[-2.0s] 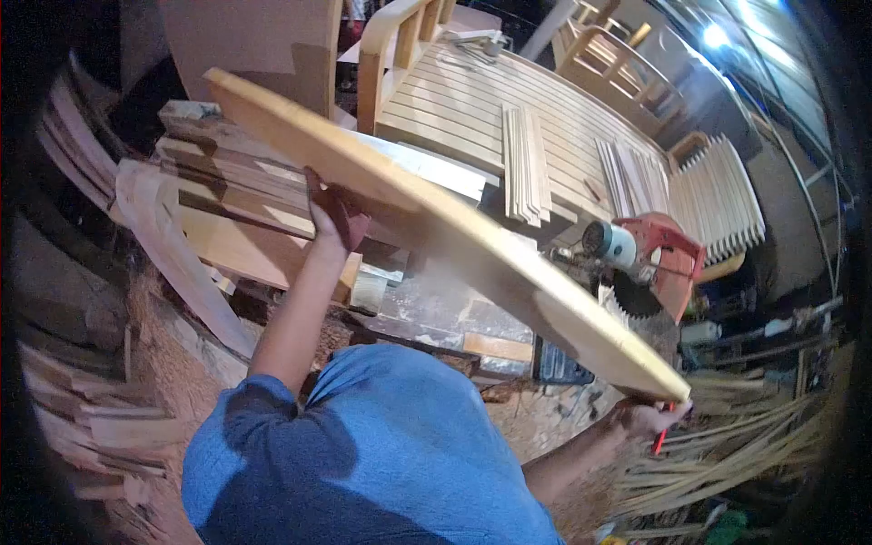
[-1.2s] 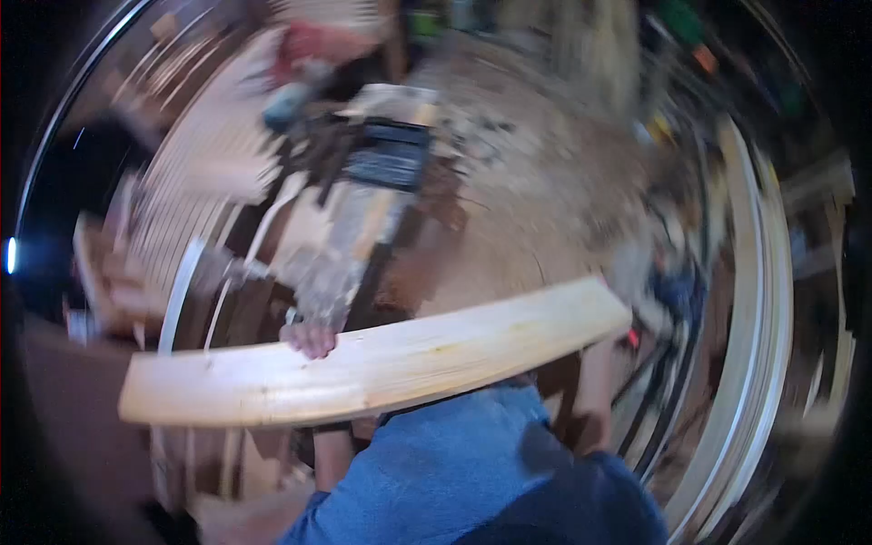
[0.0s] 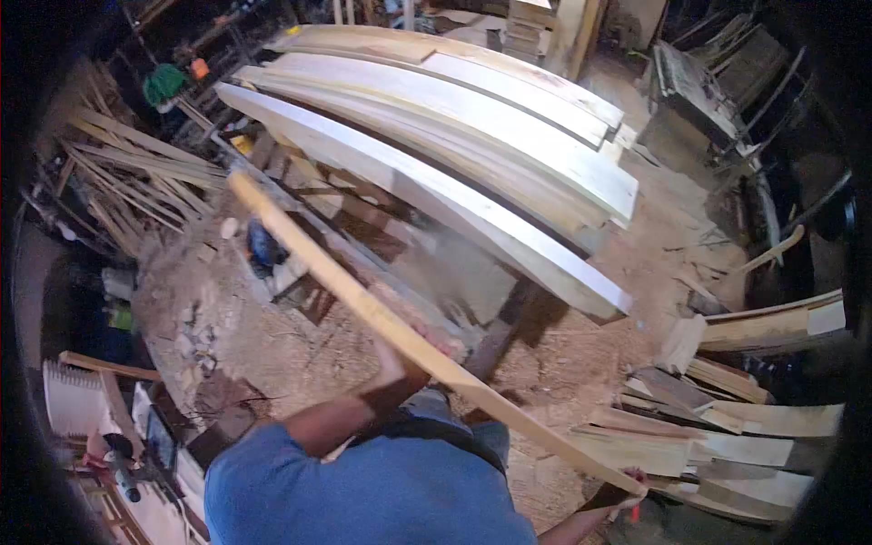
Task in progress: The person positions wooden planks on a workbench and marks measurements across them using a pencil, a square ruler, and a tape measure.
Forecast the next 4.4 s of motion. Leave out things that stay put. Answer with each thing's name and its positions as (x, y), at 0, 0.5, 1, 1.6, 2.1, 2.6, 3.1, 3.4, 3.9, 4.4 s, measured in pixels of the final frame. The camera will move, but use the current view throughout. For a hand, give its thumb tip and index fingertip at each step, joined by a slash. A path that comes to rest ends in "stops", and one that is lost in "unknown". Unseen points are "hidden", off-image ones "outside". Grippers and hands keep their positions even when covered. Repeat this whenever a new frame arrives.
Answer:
light wooden plank: (416, 352) (638, 291) (676, 280) (662, 172) (650, 143) (617, 107) (576, 87) (543, 67) (487, 53) (452, 41)
red carpenter's pencil: (635, 511) (651, 509) (718, 458) (752, 287) (709, 158) (634, 99) (545, 53) (485, 36) (422, 26) (378, 15)
left hand: (388, 321)/(414, 329) (638, 274)/(657, 288) (702, 264)/(707, 270) (671, 150)/(676, 154) (665, 120)/(660, 117) (637, 115)/(615, 116) (598, 92)/(584, 95) (572, 76)/(560, 79) (526, 66)/(518, 71) (481, 51)/(476, 55)
right hand: (641, 480)/(639, 468) (666, 493)/(665, 484) (721, 433)/(717, 428) (745, 259)/(739, 259) (700, 149)/(695, 150) (614, 70)/(607, 75) (543, 56)/(540, 60) (482, 38)/(480, 43) (422, 28)/(419, 29) (375, 18)/(376, 29)

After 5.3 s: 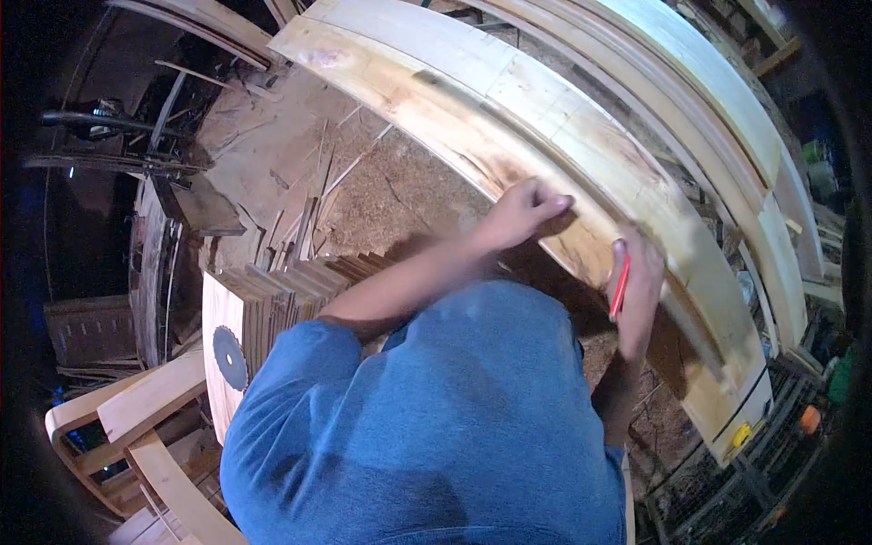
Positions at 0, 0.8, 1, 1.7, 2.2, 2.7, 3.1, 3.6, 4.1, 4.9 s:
light wooden plank: (579, 204) (601, 195) (626, 212) (599, 254) (569, 260) (554, 235) (561, 236) (565, 251) (591, 270) (659, 294)
red carpenter's pencil: (620, 286) (651, 206) (651, 214) (611, 289) (586, 267) (536, 220) (547, 222) (630, 294) (678, 410) (742, 414)
left hand: (567, 204)/(550, 208) (561, 292)/(558, 276) (561, 291)/(555, 273) (552, 218)/(564, 241) (542, 256)/(544, 263) (541, 259)/(545, 262) (539, 255)/(542, 266) (506, 216)/(515, 232) (472, 171)/(478, 174) (490, 108)/(461, 115)
right hand: (623, 243)/(625, 228) (639, 204)/(657, 177) (655, 198)/(660, 188) (614, 255)/(616, 253) (560, 245)/(562, 242) (519, 210)/(526, 209) (534, 212)/(539, 212) (615, 283)/(620, 285) (693, 387)/(699, 385) (751, 396)/(752, 395)

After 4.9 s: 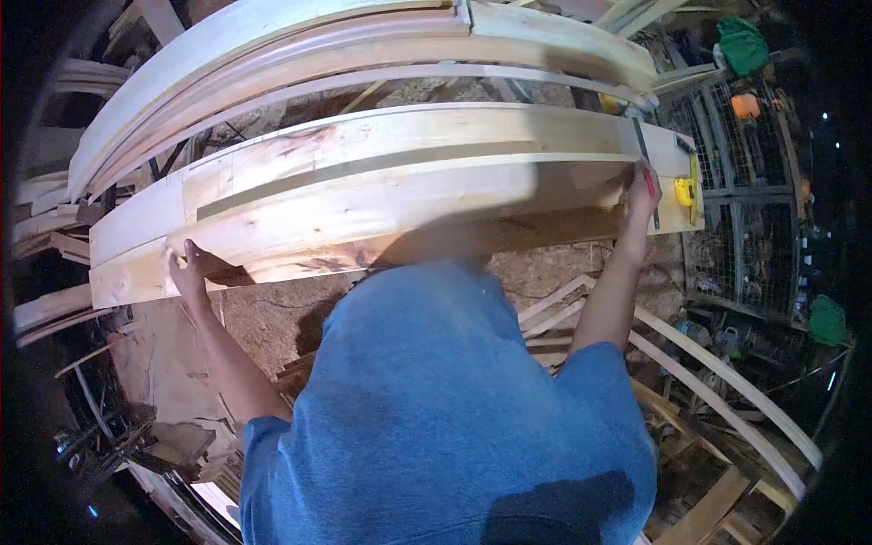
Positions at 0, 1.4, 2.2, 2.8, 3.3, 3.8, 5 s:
light wooden plank: (416, 204) (372, 212) (385, 208) (421, 211) (432, 209) (414, 205) (372, 216)
red carpenter's pencil: (649, 184) (645, 180) (632, 168) (575, 179) (644, 216) (564, 219) (666, 225)
left hand: (185, 239)/(186, 256) (224, 235)/(215, 238) (363, 144)/(336, 120) (278, 159)/(264, 140) (375, 197)/(364, 165) (389, 143)/(359, 116) (351, 216)/(327, 189)
right hand: (637, 162)/(639, 159) (640, 179)/(640, 173) (620, 159)/(625, 152) (577, 168)/(567, 166) (636, 198)/(640, 193) (570, 196)/(572, 189) (666, 203)/(658, 196)

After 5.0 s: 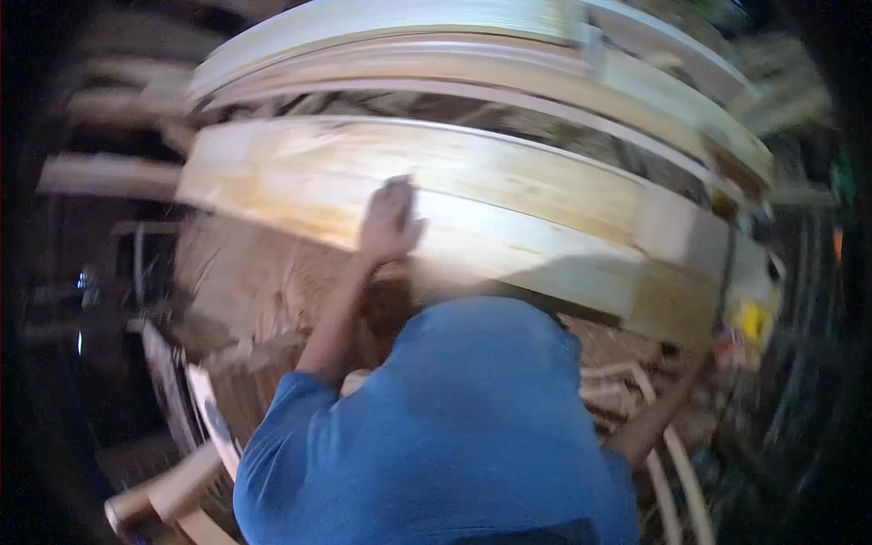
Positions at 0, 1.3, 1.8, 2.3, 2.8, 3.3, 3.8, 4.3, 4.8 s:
red carpenter's pencil: (722, 349) (757, 350) (768, 331) (659, 342) (673, 392) (584, 326) (602, 340) (642, 340) (636, 297)
yellow try square with black handle: (771, 303) (771, 303) (778, 300) (649, 253) (599, 269) (573, 254) (608, 263) stops
left hand: (420, 219)/(408, 187) (509, 235)/(499, 202) (509, 235)/(501, 204) (604, 275)/(632, 231) (528, 309)/(525, 301) (526, 316)/(548, 287) (564, 321)/(602, 303) (572, 317)/(605, 304) (577, 321)/(603, 305)
right hand: (732, 326)/(728, 315) (754, 347)/(763, 346) (768, 334)/(776, 335) (677, 327)/(689, 322) (671, 353)/(660, 344) (560, 314)/(556, 325) (597, 322)/(591, 324) (632, 320)/(631, 322) (633, 281)/(637, 271)

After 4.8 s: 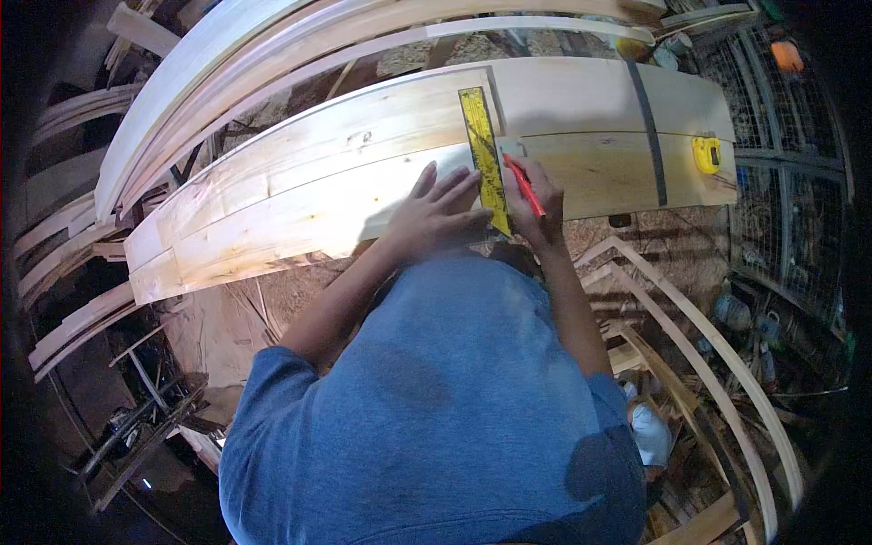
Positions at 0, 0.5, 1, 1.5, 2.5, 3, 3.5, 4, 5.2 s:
red carpenter's pencil: (525, 187) (520, 178) (523, 175) (538, 252) (507, 211) (486, 191) (486, 200) (494, 187) (553, 201)
yellow try square with black handle: (484, 163) (483, 163) (483, 161) (484, 166) (460, 168) (460, 167) (460, 167) (462, 169) (311, 191)
left hand: (469, 241)/(490, 213) (463, 250)/(493, 211) (465, 243)/(490, 212) (460, 245)/(481, 214) (446, 247)/(460, 215) (445, 249)/(460, 215) (445, 250)/(461, 215) (448, 248)/(461, 216) (306, 255)/(295, 232)
right hand: (511, 172)/(512, 159) (508, 161)/(506, 148) (506, 161)/(505, 151) (518, 241)/(518, 236) (497, 196)/(494, 174) (475, 175)/(475, 155) (475, 177)/(472, 158) (480, 172)/(478, 155) (531, 185)/(529, 169)

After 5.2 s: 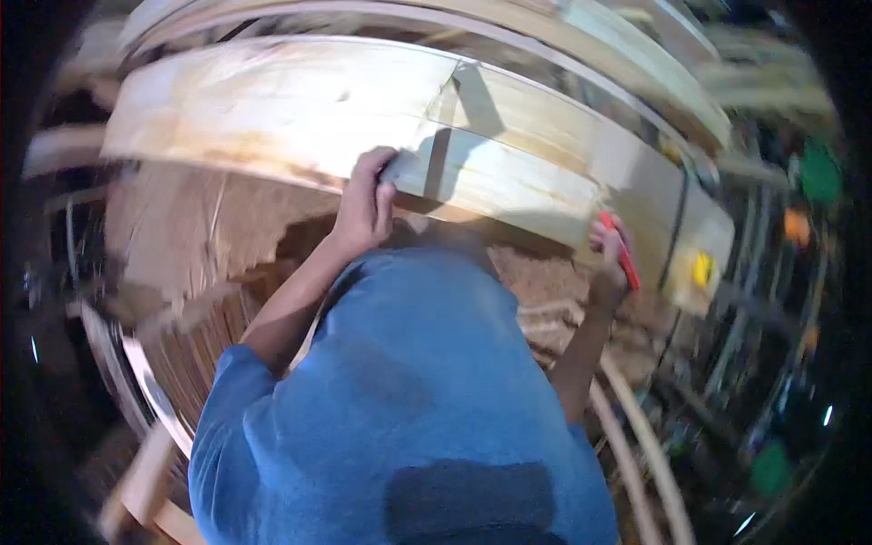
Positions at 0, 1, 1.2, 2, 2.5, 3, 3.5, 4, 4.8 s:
red carpenter's pencil: (620, 251) (270, 114) (238, 93) (206, 92) (196, 90) (189, 94) (174, 108) (174, 119) (180, 79)
yellow try square with black handle: (422, 123) (191, 125) (193, 123) (188, 124) (195, 123) (195, 124) (190, 132) (196, 144) (190, 127)
left hand: (398, 181)/(395, 151) (188, 153)/(207, 170) (190, 144)/(206, 163) (189, 143)/(195, 167) (196, 144)/(204, 168) (198, 147)/(200, 165) (193, 144)/(196, 163) (200, 147)/(205, 166) (192, 145)/(196, 165)
right hand: (613, 231)/(610, 218) (262, 122)/(260, 117) (231, 104)/(233, 99) (202, 106)/(203, 98) (191, 107)/(193, 98) (183, 111)/(189, 104) (169, 125)/(172, 123) (171, 138)/(177, 135) (179, 96)/(185, 91)

